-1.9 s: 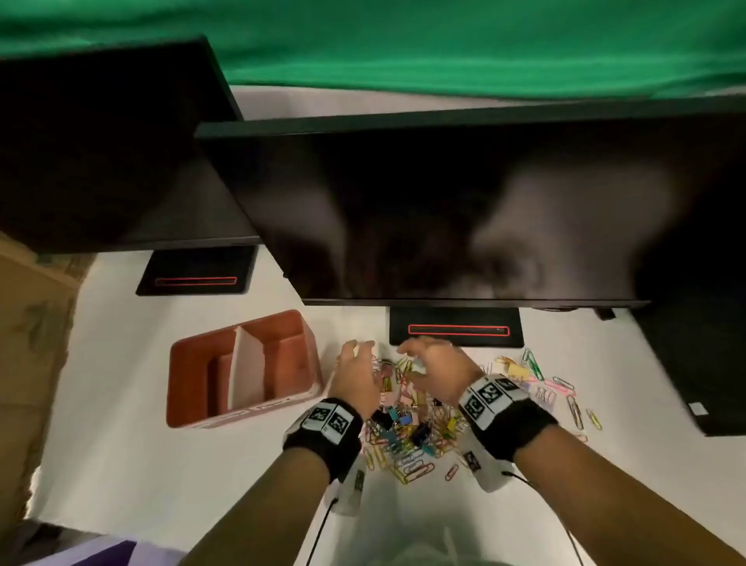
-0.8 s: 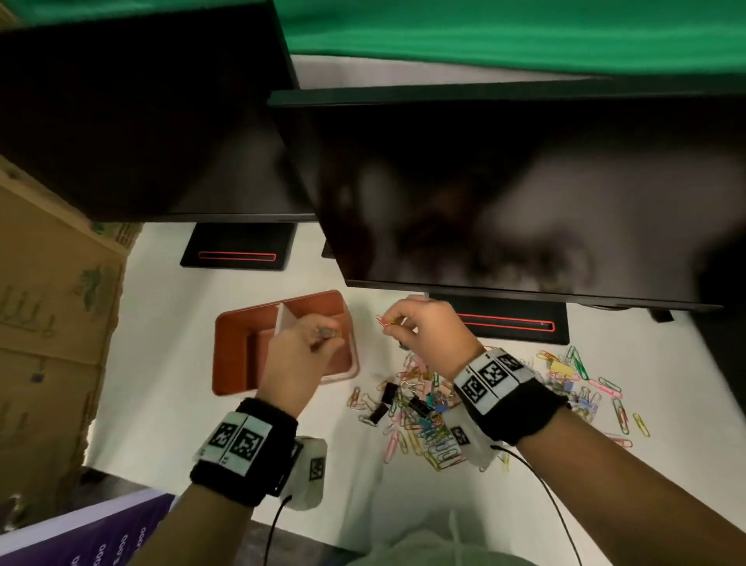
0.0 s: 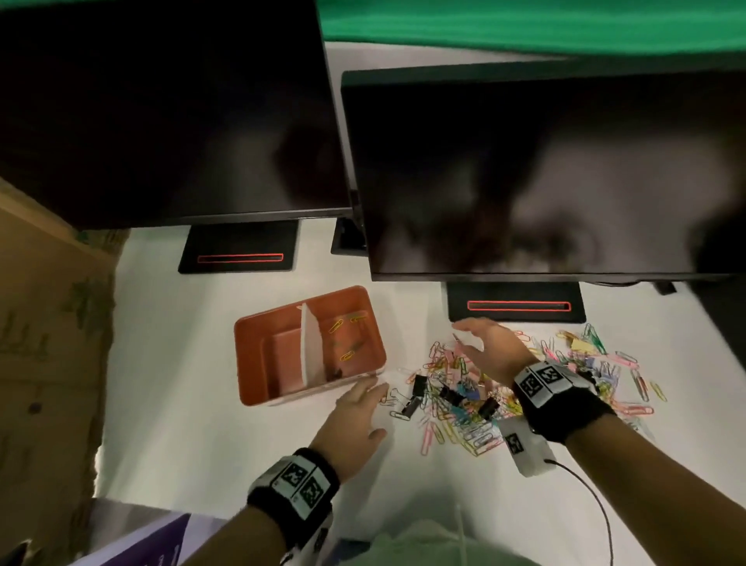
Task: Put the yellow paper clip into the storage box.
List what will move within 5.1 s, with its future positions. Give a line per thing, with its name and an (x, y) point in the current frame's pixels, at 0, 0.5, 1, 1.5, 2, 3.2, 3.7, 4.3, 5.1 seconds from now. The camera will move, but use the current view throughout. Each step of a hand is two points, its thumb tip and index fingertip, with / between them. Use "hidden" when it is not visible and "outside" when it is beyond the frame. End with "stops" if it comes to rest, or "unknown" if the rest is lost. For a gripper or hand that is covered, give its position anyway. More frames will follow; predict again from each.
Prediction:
left hand: (383, 426)/(389, 381) (396, 396)/(409, 375) (400, 398)/(402, 401) (418, 375)/(425, 377) (423, 370)/(421, 362) (440, 365)/(440, 358) (430, 352)/(422, 324) (425, 356)/(422, 359) (379, 333)/(380, 336)
right hand: (458, 343)/(452, 323) (456, 363)/(448, 335) (471, 360)/(460, 366) (445, 363)/(437, 338) (446, 359)/(444, 353) (470, 349)/(460, 342) (471, 343)/(462, 339) (475, 349)/(468, 346) (414, 321)/(407, 314)

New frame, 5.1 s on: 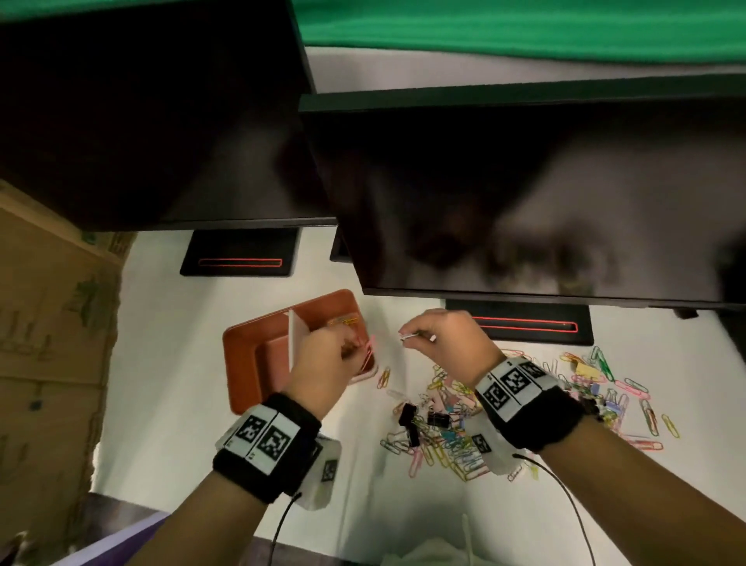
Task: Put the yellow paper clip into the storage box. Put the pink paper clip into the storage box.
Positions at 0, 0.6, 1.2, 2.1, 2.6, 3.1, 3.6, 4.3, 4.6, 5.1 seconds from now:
yellow paper clip: hidden hidden hidden hidden (434, 384) (438, 372) (328, 325) hidden hidden hidden
pink paper clip: (368, 349) (345, 318) stops
left hand: (367, 351)/(367, 355) (308, 399)/(292, 398) (307, 392)/(294, 394) (388, 410)/(398, 369) (402, 401)/(407, 398) (394, 402)/(405, 402) (325, 351)/(327, 333) (319, 384)/(319, 387) (316, 390)/(319, 386) (330, 385)/(334, 370)
right hand: (404, 340)/(398, 332) (329, 367)/(318, 370) (321, 352)/(320, 350) (442, 368)/(431, 341) (442, 382)/(434, 379) (445, 370)/(438, 369) (340, 326)/(329, 316) (325, 350)/(318, 347) (340, 346)/(342, 346) (394, 340)/(398, 337)

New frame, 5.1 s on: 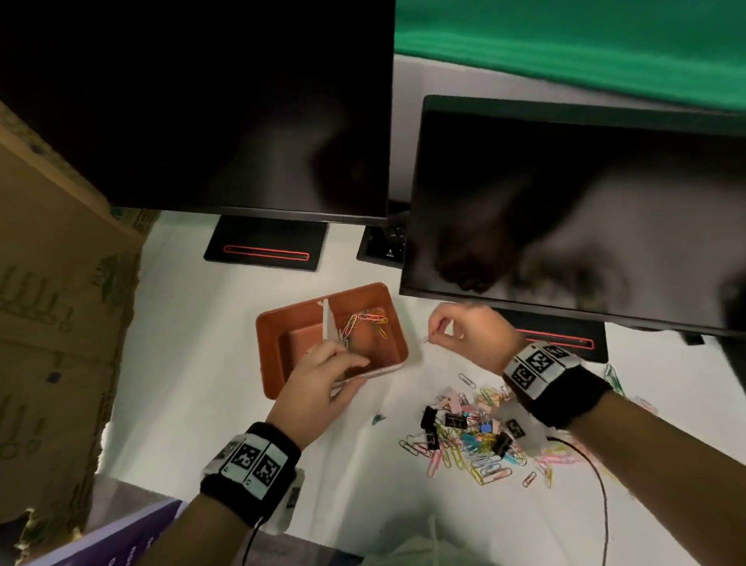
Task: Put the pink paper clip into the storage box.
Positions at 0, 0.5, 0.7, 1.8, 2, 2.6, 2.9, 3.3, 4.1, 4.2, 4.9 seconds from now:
yellow paper clip: hidden hidden hidden hidden hidden hidden hidden hidden (441, 416) (440, 415) (393, 347)
black binder clip: (429, 418) (431, 417) (426, 411) (429, 365) stops
pink binder clip: hidden hidden (447, 405) (444, 351) stops
left hand: (367, 379)/(370, 365) (449, 427)/(440, 400) (436, 419)/(435, 402) (444, 429)/(454, 413) (443, 431)/(445, 410) (442, 432)/(442, 427) (444, 426)/(443, 426) (431, 417)/(433, 408) (437, 444)/(432, 441) (438, 445)/(431, 443) (400, 378)/(400, 378)
right hand: (429, 340)/(432, 337) (450, 416)/(441, 385) (452, 407)/(450, 395) (500, 412)/(488, 394) (503, 406)/(494, 386) (461, 407)/(452, 400) (476, 403)/(468, 411) (452, 443)/(439, 396) (453, 419)/(448, 410) (453, 417)/(448, 410) (410, 348)/(408, 344)

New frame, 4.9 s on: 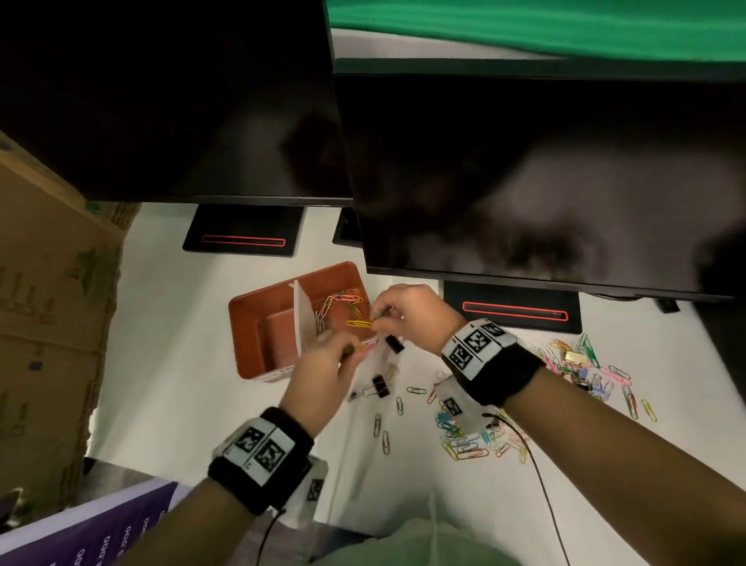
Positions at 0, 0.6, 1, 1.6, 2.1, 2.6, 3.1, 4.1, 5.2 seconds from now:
left hand: (365, 353)/(365, 353) (362, 408)/(347, 411) (387, 421)/(373, 419) (385, 445)/(397, 431) (395, 421)/(393, 416) (403, 401)/(403, 396) (406, 403)/(408, 409) (433, 360)/(429, 338) (436, 388)/(436, 390)
right hand: (375, 324)/(374, 320) (390, 332)/(382, 334) (392, 351)/(378, 352) (414, 395)/(414, 396) (414, 391)/(409, 392) (426, 391)/(417, 394) (450, 353)/(446, 351) (476, 385)/(459, 372) (474, 387)/(466, 389)

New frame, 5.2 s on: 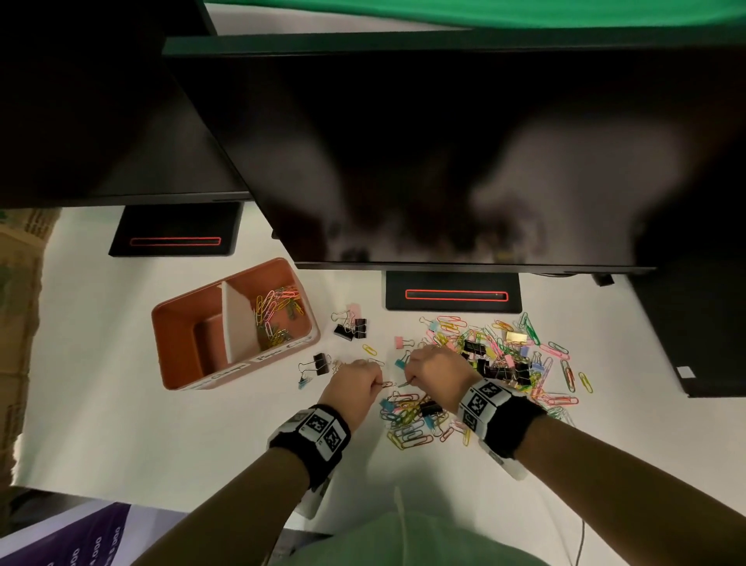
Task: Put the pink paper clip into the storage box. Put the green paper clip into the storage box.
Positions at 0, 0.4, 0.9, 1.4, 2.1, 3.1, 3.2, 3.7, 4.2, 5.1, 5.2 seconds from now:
left hand: (378, 379)/(379, 381) (349, 362)/(350, 365) (286, 326)/(288, 304) (404, 406)/(399, 385) (366, 363)/(378, 348) (378, 409)/(389, 382) (377, 417)/(388, 381) (383, 391)/(381, 389) (368, 393)/(376, 389) (341, 388)/(348, 355) (369, 419)/(376, 371)
right hand: (415, 375)/(409, 377) (369, 323)/(366, 319) (299, 315)/(294, 295) (423, 432)/(416, 400) (407, 442)/(397, 384) (412, 393)/(411, 391) (412, 393)/(412, 389) (431, 393)/(430, 384) (422, 374)/(418, 364) (388, 354)/(384, 342) (429, 383)/(424, 372)

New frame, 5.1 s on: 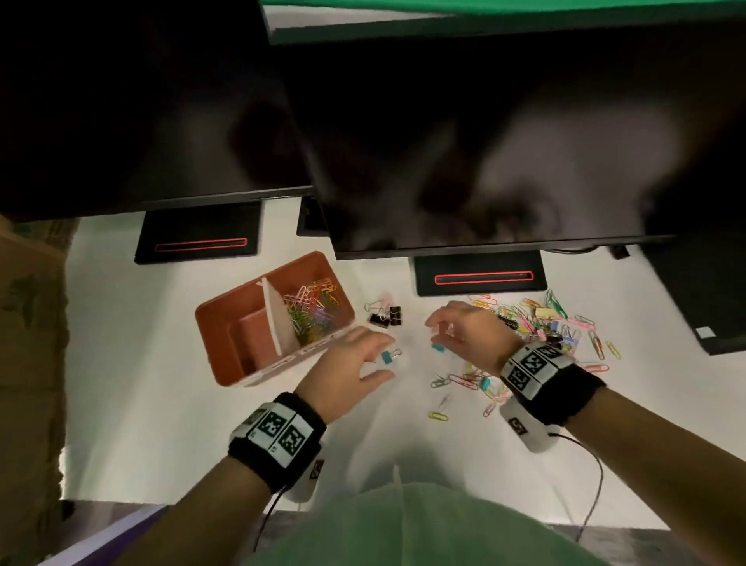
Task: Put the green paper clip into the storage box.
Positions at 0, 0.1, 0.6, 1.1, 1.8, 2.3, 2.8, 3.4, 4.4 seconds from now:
left hand: (393, 370)/(396, 338) (421, 398)/(422, 352) (451, 398)/(450, 375) (447, 379)/(446, 379) (464, 380)/(467, 369) (460, 378)/(455, 376) (448, 378)/(444, 372) (424, 376)/(427, 373) (306, 321)/(307, 307)
right hand: (432, 335)/(425, 325) (472, 360)/(465, 350) (512, 401)/(497, 369) (509, 388)/(508, 386) (498, 367)/(493, 351) (505, 361)/(498, 362) (498, 371)/(485, 364) (489, 359)/(486, 363) (304, 298)/(305, 284)

